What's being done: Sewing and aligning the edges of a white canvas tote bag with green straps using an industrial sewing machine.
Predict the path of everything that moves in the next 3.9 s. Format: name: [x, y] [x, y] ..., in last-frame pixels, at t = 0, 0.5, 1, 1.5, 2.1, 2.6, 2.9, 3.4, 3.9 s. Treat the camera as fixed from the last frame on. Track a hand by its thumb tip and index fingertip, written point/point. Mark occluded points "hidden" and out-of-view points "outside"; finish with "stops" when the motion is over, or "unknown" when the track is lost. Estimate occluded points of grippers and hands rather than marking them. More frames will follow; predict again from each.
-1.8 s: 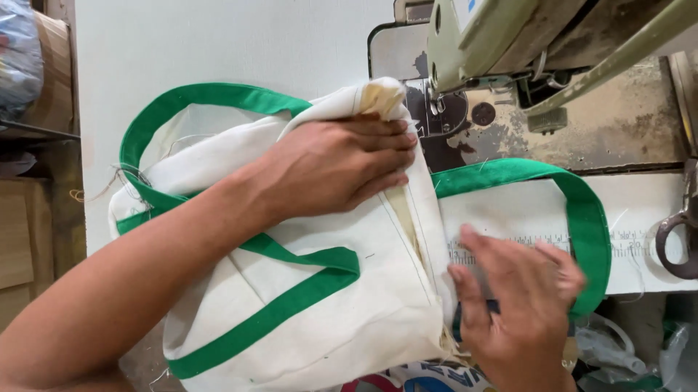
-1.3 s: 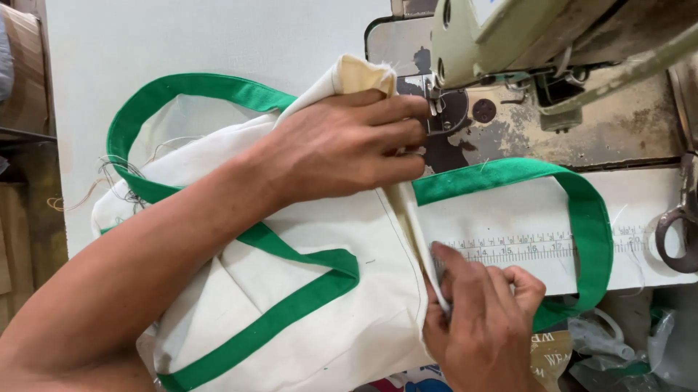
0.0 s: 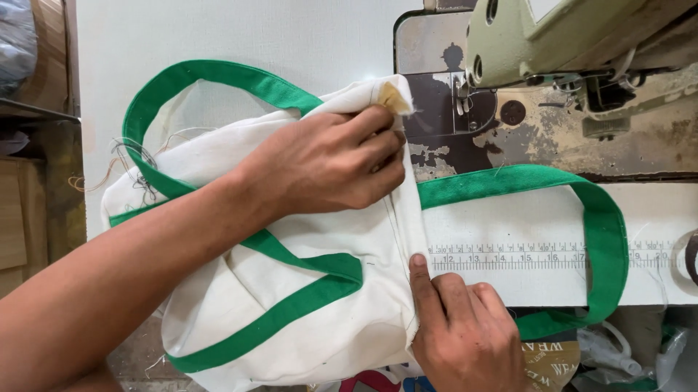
white canvas tote bag with green straps: [284, 234] [271, 230] [278, 236] [280, 231] [276, 236] [268, 232] [278, 228] [327, 192] [317, 185]
left hand: [395, 141]/[381, 159] [408, 220]/[385, 158] [403, 233]/[381, 164] [410, 294]/[383, 253] [406, 245]/[384, 168] [400, 242]/[382, 162] [407, 229]/[394, 145] [477, 164]/[458, 56] [480, 196]/[416, 240]
right hand: [442, 291]/[414, 252] [408, 289]/[403, 266] [406, 270]/[396, 215] [408, 266]/[395, 217] [406, 271]/[396, 217] [417, 301]/[401, 256] [416, 282]/[401, 205] [491, 222]/[476, 141] [482, 222]/[478, 147]

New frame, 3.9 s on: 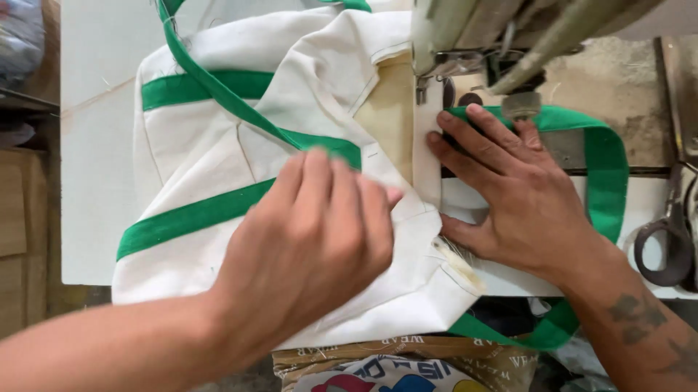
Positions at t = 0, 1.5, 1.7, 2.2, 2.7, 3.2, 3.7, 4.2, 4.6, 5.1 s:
green zipper panel: hidden hidden [535, 382] [414, 331] [340, 348] outside outside outside [386, 304] [420, 233]
left hand: [403, 181]/[347, 224] outside/[584, 388] outside/[596, 301] [351, 303]/[386, 285] [276, 302]/[216, 281] outside outside/[487, 391] outside [417, 181]/[396, 162] [404, 95]/[410, 92]
right hand: [436, 215]/[428, 141] outside outside outside/[466, 387] outside/[508, 368] [626, 378]/[614, 327] outside/[520, 366] outside [419, 252]/[420, 249] [445, 181]/[420, 166]

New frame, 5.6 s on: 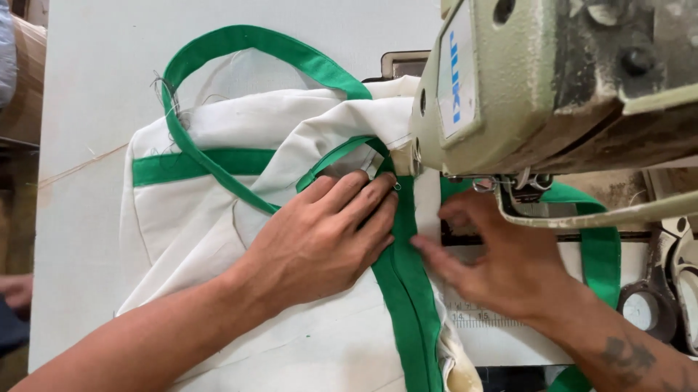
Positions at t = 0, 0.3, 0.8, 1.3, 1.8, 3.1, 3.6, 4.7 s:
green zipper panel: [406, 289] [401, 278] [402, 278] [401, 275] [405, 279] stops
left hand: [398, 233]/[393, 196] [385, 223]/[395, 199] [399, 247]/[396, 206] [407, 246]/[404, 185] [412, 247]/[394, 186] [416, 239]/[403, 189] [414, 241]/[403, 192] [413, 250]/[411, 204]
right hand: [423, 244]/[447, 213] [430, 253]/[435, 220] [440, 236]/[433, 229] [436, 241]/[427, 227] [439, 242]/[429, 213] [420, 250]/[414, 208] [420, 250]/[418, 201] [429, 248]/[429, 195]

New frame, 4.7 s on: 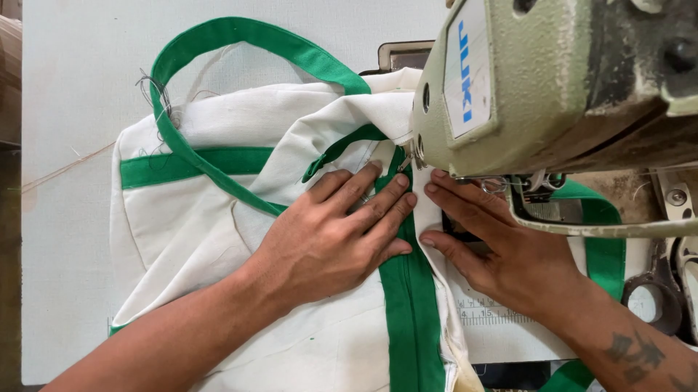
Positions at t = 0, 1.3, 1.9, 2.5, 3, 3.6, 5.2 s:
green zipper panel: [409, 283] [418, 286] [417, 273] stops
left hand: [415, 248]/[413, 201] [419, 237]/[418, 187] [414, 237]/[419, 192] [414, 234]/[418, 190] [411, 234]/[415, 192] stops

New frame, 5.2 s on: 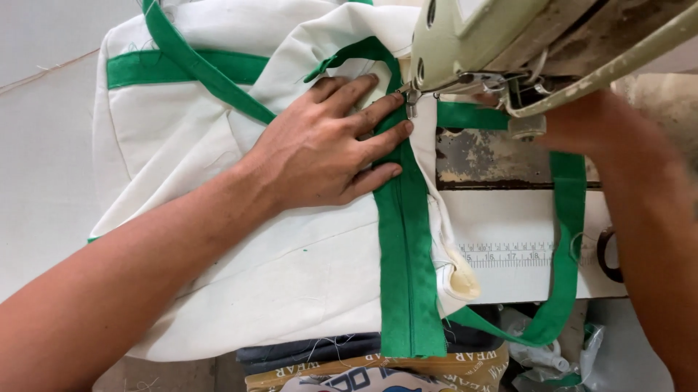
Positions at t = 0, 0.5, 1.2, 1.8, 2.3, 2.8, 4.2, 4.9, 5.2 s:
white canvas tote bag with green straps: [267, 180] [273, 186] [278, 240] [280, 222] [274, 223] [268, 220] [285, 215] [274, 212] [271, 209]
green zipper panel: [405, 223] [401, 203] [401, 203] [389, 220] [393, 215] [395, 206] [406, 225] [387, 217] [396, 222]
left hand: [401, 169]/[409, 124] [346, 226]/[359, 153] [329, 228]/[341, 212] [397, 295]/[408, 229] [386, 301]/[411, 272] [390, 282]/[389, 279] [411, 322]/[419, 283] [383, 306]/[394, 276] [395, 301]/[412, 275]
right hand: [463, 89]/[448, 69] [497, 160]/[511, 136] outside outside outside [416, 334]/[424, 347] [438, 346]/[456, 359] [403, 357]/[414, 360] [417, 351]/[435, 347]

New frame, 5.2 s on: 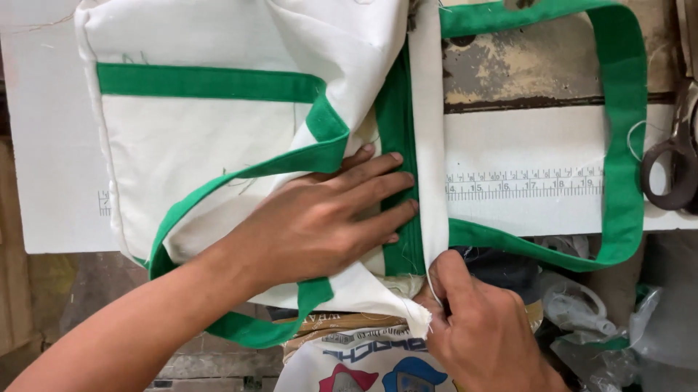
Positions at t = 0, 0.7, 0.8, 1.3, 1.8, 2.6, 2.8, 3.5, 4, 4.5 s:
white canvas tote bag with green straps: [267, 147] [264, 145] [264, 141] [265, 149] [261, 157] [253, 136] [257, 117] [260, 137] [268, 148] [278, 138]
green zipper panel: [398, 158] [393, 167] [396, 164] [396, 141] [392, 137] [391, 111] [394, 75] [391, 74] [389, 73] [399, 89]
left hand: [392, 236]/[410, 208] [404, 182]/[424, 119] [403, 182]/[424, 119] [373, 87]/[373, 71] [384, 159]/[411, 97] [379, 151]/[411, 106] [380, 118]/[414, 72] [400, 280]/[379, 283] [329, 182]/[367, 104] [366, 204]/[368, 197]
right hand: [426, 294]/[444, 291] [418, 298]/[438, 292] [433, 264]/[454, 261] [414, 186]/[413, 102] [412, 184]/[414, 97] [415, 177]/[413, 97] [424, 144]/[417, 64] [456, 179]/[419, 185] [361, 344]/[398, 313] [365, 365]/[408, 324]

